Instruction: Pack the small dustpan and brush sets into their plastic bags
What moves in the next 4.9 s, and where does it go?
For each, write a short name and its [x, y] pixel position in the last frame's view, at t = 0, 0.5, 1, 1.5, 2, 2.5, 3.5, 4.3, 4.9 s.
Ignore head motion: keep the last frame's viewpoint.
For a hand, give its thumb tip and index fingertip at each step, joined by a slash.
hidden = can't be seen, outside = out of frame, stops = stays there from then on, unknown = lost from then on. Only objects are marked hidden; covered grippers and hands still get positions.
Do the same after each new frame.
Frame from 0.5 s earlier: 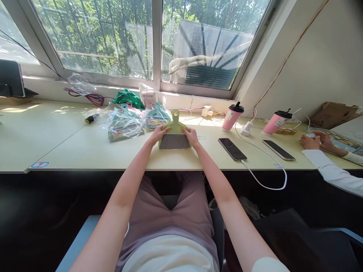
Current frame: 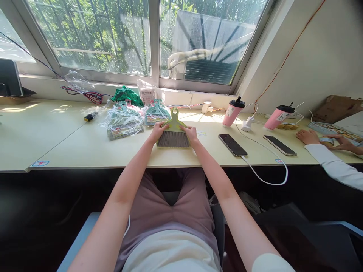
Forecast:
green dustpan: [174, 134] [174, 134] [172, 129] [171, 130] [172, 132] [173, 130] [172, 125] [178, 120] [180, 122]
green hand brush: [174, 131] [174, 131] [172, 126] [171, 126] [172, 127] [173, 127] [171, 120] [177, 116] [178, 119]
printed label card: [201, 135] [201, 135] [203, 137] [172, 134] [172, 135] [174, 135] [174, 129] [182, 124] [184, 126]
clear plastic bag: [123, 119] [123, 119] [123, 119] [123, 119] [123, 119] [123, 119] [123, 119] [135, 134] [138, 122]
left hand: [171, 125]/[171, 125] [170, 126]/[171, 123] [168, 128]/[167, 120] [169, 127]/[168, 123] [171, 133]/[171, 124] [169, 135]/[170, 123] [169, 132]/[165, 116] [145, 131]/[143, 134] [142, 132]/[141, 133]
right hand: [179, 124]/[180, 130] [186, 123]/[183, 125] [202, 138]/[203, 133] [172, 130]/[173, 126] [176, 132]/[175, 128] [181, 130]/[186, 125] [178, 128]/[178, 128] [183, 126]/[184, 126] [184, 127]/[185, 126]

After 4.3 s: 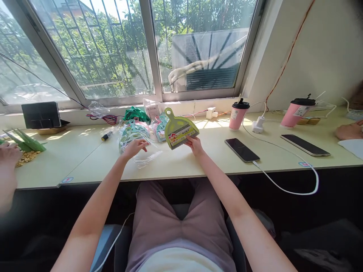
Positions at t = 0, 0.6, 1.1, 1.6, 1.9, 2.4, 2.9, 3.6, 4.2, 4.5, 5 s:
green dustpan: [180, 131] [182, 132] [178, 134] [170, 144] [173, 141] [178, 130] [180, 129] [180, 130] [182, 130] [182, 129] [188, 127]
green hand brush: [178, 127] [181, 129] [176, 131] [167, 141] [170, 138] [176, 127] [178, 125] [178, 126] [181, 126] [180, 126] [186, 124]
printed label card: [181, 134] [184, 136] [180, 137] [173, 146] [176, 143] [180, 134] [181, 133] [182, 134] [184, 133] [184, 133] [188, 133]
clear plastic bag: [142, 148] [144, 136] [144, 132] [150, 131] [154, 125] [157, 123] [164, 131] [164, 131] [168, 131] [167, 133] [171, 138]
left hand: [150, 144]/[149, 147] [148, 146]/[147, 146] [146, 140]/[146, 139] [145, 133]/[146, 134] [151, 127]/[152, 127] [164, 122]/[156, 115] [166, 129]/[174, 129] [164, 128]/[168, 127] [177, 136]/[162, 127] [176, 137]/[162, 126] [183, 144]/[184, 148]
right hand: [185, 135]/[186, 135] [187, 136]/[189, 135] [185, 139]/[185, 137] [179, 144]/[178, 142] [180, 142]/[180, 141] [184, 135]/[184, 135] [185, 135]/[185, 134] [185, 135]/[186, 135] [186, 135]/[188, 135] [186, 134]/[188, 134] [191, 133]/[193, 133]

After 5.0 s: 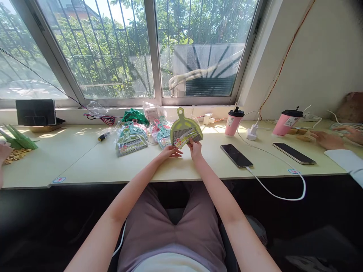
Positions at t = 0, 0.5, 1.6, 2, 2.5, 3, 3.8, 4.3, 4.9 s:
left hand: [180, 147]/[181, 151] [178, 143]/[175, 135] [173, 137]/[179, 141] [178, 139]/[178, 137] [179, 142]/[177, 139] stops
right hand: [189, 137]/[191, 137] [187, 137]/[188, 136] [189, 137]/[191, 136] [187, 138]/[188, 136] [186, 139]/[187, 137] [186, 139]/[187, 136] [185, 140]/[186, 138] [184, 140]/[186, 138] [182, 141]/[185, 139]

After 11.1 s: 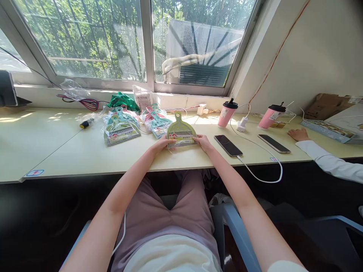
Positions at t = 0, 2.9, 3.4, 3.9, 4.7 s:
green dustpan: [181, 133] [199, 128] stops
green hand brush: [180, 129] [199, 126] stops
printed label card: [181, 138] [200, 131] stops
clear plastic bag: [180, 139] [200, 127] stops
teal dustpan and brush set: [161, 125] [166, 136] [167, 126] [169, 126] [174, 128]
left hand: [179, 141]/[177, 137] [157, 132]/[156, 132] [159, 126]/[158, 123] [159, 126]/[159, 123] [158, 128]/[163, 125]

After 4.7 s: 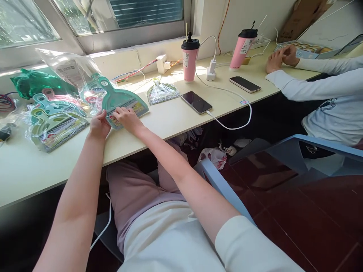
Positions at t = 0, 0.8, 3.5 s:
teal dustpan and brush set: [123, 104] [124, 108] [106, 103]
right hand: [116, 119]/[116, 118] [114, 117]/[114, 118] [117, 108]/[122, 107]

